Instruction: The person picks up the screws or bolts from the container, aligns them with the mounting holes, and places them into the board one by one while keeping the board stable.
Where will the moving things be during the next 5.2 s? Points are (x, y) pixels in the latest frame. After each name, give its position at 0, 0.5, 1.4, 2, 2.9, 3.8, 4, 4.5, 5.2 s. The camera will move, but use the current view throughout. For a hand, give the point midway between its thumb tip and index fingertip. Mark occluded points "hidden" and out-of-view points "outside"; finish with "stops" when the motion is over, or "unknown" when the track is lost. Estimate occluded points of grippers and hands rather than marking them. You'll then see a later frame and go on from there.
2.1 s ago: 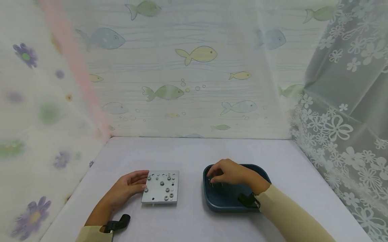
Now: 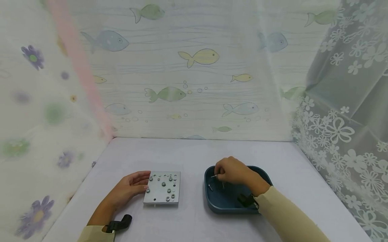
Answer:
small silver screw: (214, 176) (212, 168) (198, 162) (185, 169) (176, 179) (175, 183) stops
right hand: (215, 176) (212, 169) (198, 163) (186, 169) (176, 178) (173, 184) (173, 185) (173, 185) (175, 181)

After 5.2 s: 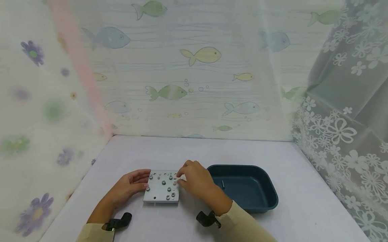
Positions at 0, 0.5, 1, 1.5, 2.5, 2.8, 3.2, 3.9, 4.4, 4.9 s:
small silver screw: (212, 186) (212, 186) (212, 186) (212, 186) (215, 182) (215, 183) (215, 181) (212, 172) (207, 169) (196, 167)
right hand: (176, 180) (190, 179) (206, 180) (210, 183) (214, 182) (215, 182) (215, 181) (213, 171) (208, 169) (197, 167)

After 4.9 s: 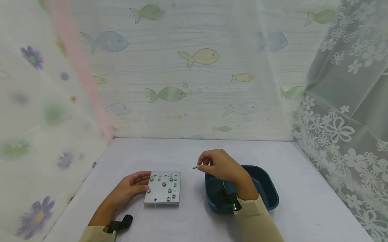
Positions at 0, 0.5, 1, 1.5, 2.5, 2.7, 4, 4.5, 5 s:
small silver screw: (196, 167) (183, 172) (173, 180) (162, 190) (157, 198) stops
right hand: (197, 168) (185, 172) (174, 179) (162, 188) (157, 196) (156, 197) (155, 197) (175, 188) (196, 181)

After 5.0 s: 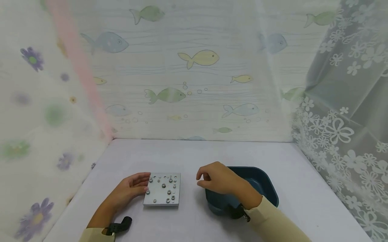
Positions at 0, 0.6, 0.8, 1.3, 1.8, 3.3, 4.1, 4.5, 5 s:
small silver screw: (223, 186) (223, 186) (223, 186) (224, 187) (223, 186) (210, 174) (183, 173) (176, 175) (174, 177)
right hand: (196, 182) (215, 181) (218, 184) (221, 187) (221, 190) (207, 174) (181, 172) (175, 174) (172, 175)

